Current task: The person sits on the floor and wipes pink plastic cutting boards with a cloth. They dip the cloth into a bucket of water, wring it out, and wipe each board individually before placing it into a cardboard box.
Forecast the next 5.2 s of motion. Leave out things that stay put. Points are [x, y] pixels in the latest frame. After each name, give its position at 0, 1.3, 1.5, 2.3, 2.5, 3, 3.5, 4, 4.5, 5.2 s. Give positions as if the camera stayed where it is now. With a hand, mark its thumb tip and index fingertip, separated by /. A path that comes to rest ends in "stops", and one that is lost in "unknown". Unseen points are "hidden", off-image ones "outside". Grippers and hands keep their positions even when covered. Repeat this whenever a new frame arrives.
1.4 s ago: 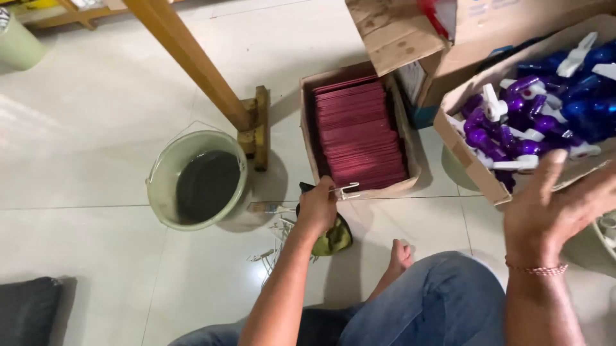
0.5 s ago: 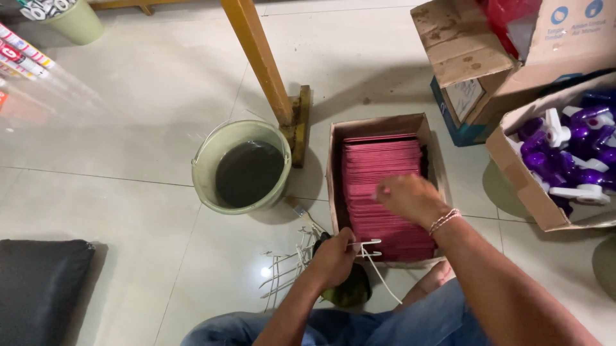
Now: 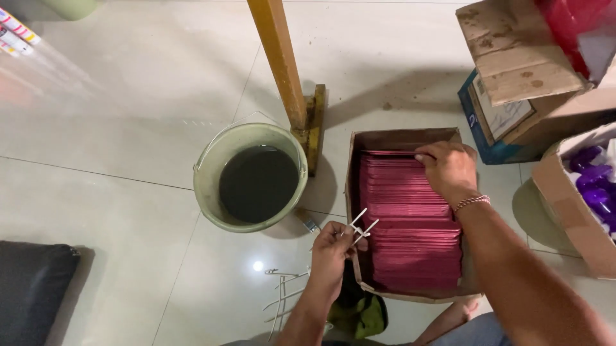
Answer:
white wire hook: [360, 231] [358, 258] [358, 261] [358, 213] [365, 213] [385, 212] [368, 212] [368, 201] [382, 228] [392, 194]
pink plastic board: hidden [370, 237] [382, 234] [328, 198] [328, 198] [316, 202] [325, 215] [354, 215] [384, 258] [304, 205]
pink plastic board: hidden hidden hidden hidden hidden hidden [335, 220] [362, 216] [383, 250] [294, 219]
left hand: [350, 228]/[352, 236] [337, 228]/[339, 229] [339, 228]/[342, 226] [312, 231]/[285, 223] [312, 231]/[285, 213] [320, 240]/[326, 238] [321, 264]/[341, 251] [376, 252]/[379, 256] [325, 227]/[321, 212] [255, 213]/[241, 218]
right hand: [418, 154]/[416, 152] [386, 223]/[372, 211] [356, 251]/[348, 239] [394, 222]/[381, 210] [398, 219]/[384, 209] [407, 213]/[406, 205] [401, 215]/[397, 207] [408, 218]/[390, 216] [405, 215]/[412, 233] [406, 180]/[421, 167]

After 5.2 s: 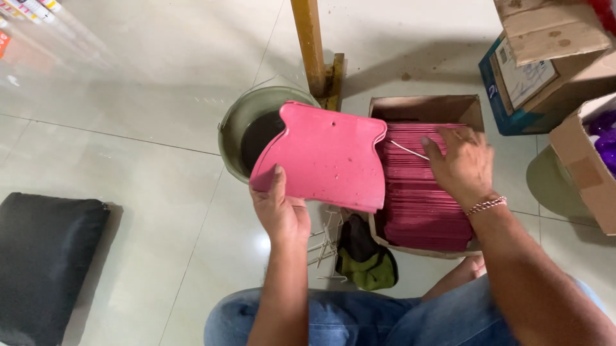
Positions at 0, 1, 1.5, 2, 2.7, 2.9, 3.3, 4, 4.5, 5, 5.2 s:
white wire hook: [410, 151] hidden hidden [471, 157] stops
pink plastic board: [325, 159] [437, 151] [390, 168] [363, 162] [343, 175] [362, 161] [363, 164] [377, 171] [381, 171] [352, 194] [355, 186]
pink plastic board: [321, 161] [457, 173] stops
green and black cloth: [368, 259] [371, 262] [410, 249] [390, 236] [402, 211] [383, 204] [390, 186] [394, 202] [376, 205] [394, 186] [390, 188]
left hand: [280, 164]/[266, 169] [352, 227]/[351, 228] [364, 192]/[353, 194] [338, 178]/[334, 176] [319, 191]/[317, 191] [326, 188]/[335, 191] [306, 176]/[340, 169] [306, 173]/[352, 170] [300, 173]/[337, 183] [296, 177]/[334, 173] [304, 176]/[344, 172]
right hand: [423, 141]/[438, 130] [479, 134]/[477, 142] [423, 146]/[423, 151] [367, 200]/[375, 180] [439, 163]/[440, 174] [351, 245]/[335, 228] [344, 256]/[340, 185] [336, 243]/[327, 189] [328, 241]/[317, 194] [348, 198]/[349, 155] [337, 208]/[339, 167]

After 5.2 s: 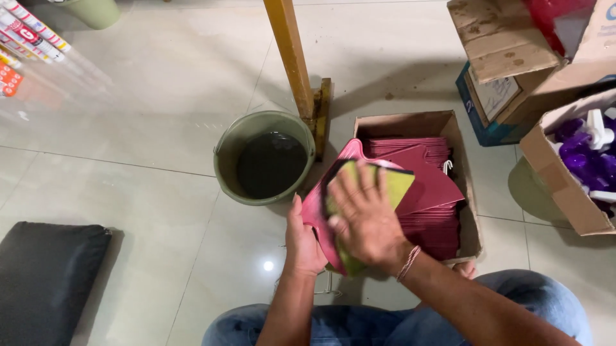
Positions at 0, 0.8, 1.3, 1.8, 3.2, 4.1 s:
pink plastic board: [342, 197] [356, 250] [345, 199] [335, 206] [304, 232] [306, 201]
green and black cloth: [371, 197] [395, 239] [416, 173] [368, 176] [380, 192] [332, 214]
left hand: [294, 189]/[331, 184] [338, 215]/[338, 232] [300, 202]/[314, 212] [284, 188]/[306, 199] [284, 190]/[305, 189] [294, 217]/[305, 213]
right hand: [327, 219]/[327, 181] [357, 208]/[393, 212] [432, 152]/[409, 142] [352, 201]/[365, 193] [411, 157]/[384, 158] [308, 278]/[301, 261]

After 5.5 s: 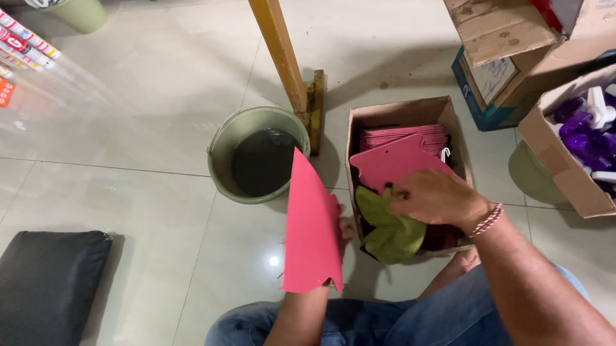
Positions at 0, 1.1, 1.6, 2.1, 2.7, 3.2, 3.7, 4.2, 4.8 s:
pink plastic board: [313, 229] [320, 174] [337, 209] [385, 230] [386, 235] [381, 229] [384, 210] [431, 130] [458, 115]
pink plastic board: [397, 165] [397, 165] [397, 179] [402, 156] [323, 193] [278, 190] [235, 184] [271, 192] [368, 224]
green and black cloth: [390, 228] [425, 237] stops
left hand: [314, 193]/[309, 189] [278, 189]/[281, 187] [293, 190]/[294, 199] [349, 203]/[330, 196] [285, 192]/[287, 183] [245, 189]/[250, 188] [203, 200]/[207, 194] [237, 195]/[242, 192] [310, 189]/[314, 188]
right hand: [392, 201]/[403, 206] [430, 150]/[445, 129] [433, 154]/[438, 150] [452, 117]/[461, 123] [407, 192]/[413, 182] [385, 218]/[396, 188] [397, 179]/[398, 172] [461, 131]/[461, 133] [496, 137]/[495, 136]

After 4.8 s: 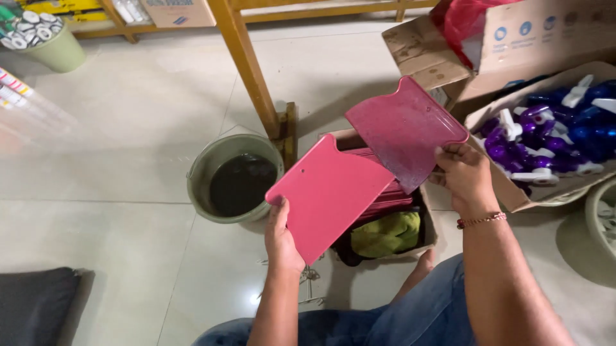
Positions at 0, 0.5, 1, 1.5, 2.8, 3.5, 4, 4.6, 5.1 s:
pink plastic board: [406, 131] [537, 129] [535, 143] [532, 139] stops
pink plastic board: [329, 195] [390, 199] [357, 190] [318, 178] [365, 195] [369, 204] [391, 211] [373, 218] [364, 207]
green and black cloth: [382, 235] [382, 235] [382, 235] [382, 235] [394, 235] [394, 231] [395, 231] [404, 227] [398, 216]
left hand: [287, 194]/[291, 194] [347, 190]/[346, 188] [315, 191]/[315, 184] [290, 182]/[289, 178] [339, 218]/[341, 206] [370, 215]/[375, 194] [373, 219]/[375, 191] [356, 208]/[349, 216] [349, 208]/[357, 214]
right hand: [438, 147]/[438, 147] [546, 154]/[532, 157] [520, 166]/[586, 157] [388, 210]/[406, 208] [367, 193]/[403, 146] [375, 189]/[413, 136] [370, 194]/[395, 141] [389, 180]/[392, 174] [398, 167]/[436, 141]

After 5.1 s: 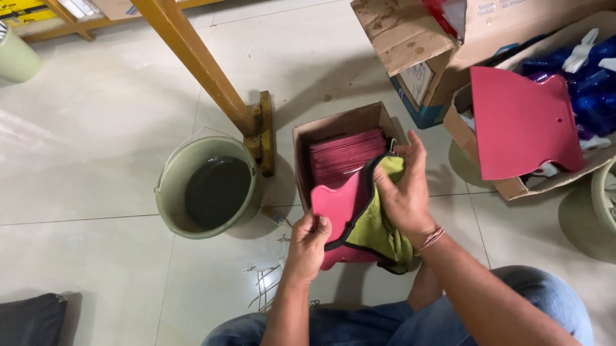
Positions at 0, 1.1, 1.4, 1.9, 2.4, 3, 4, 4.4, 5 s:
pink plastic board: [342, 213] [304, 191] [305, 172] [286, 184] [332, 182] [326, 192] [320, 185] [334, 185] [303, 179]
green and black cloth: [378, 223] [378, 225] [368, 230] [338, 230] [361, 211] [375, 202] [399, 235] stops
left hand: [325, 216]/[335, 222] [265, 206]/[272, 188] [309, 198]/[253, 191] [268, 201]/[268, 181] [290, 202]/[319, 186] [307, 216]/[329, 196] [275, 202]/[286, 183] [299, 203]/[308, 197] [283, 204]/[281, 201]
right hand: [374, 168]/[414, 134] [369, 179]/[359, 187] [355, 201]/[356, 193] [343, 225]/[322, 208] [325, 268]/[307, 203] [327, 243]/[331, 181] [373, 173]/[374, 163] [378, 166]/[382, 168] [436, 184]/[483, 107]

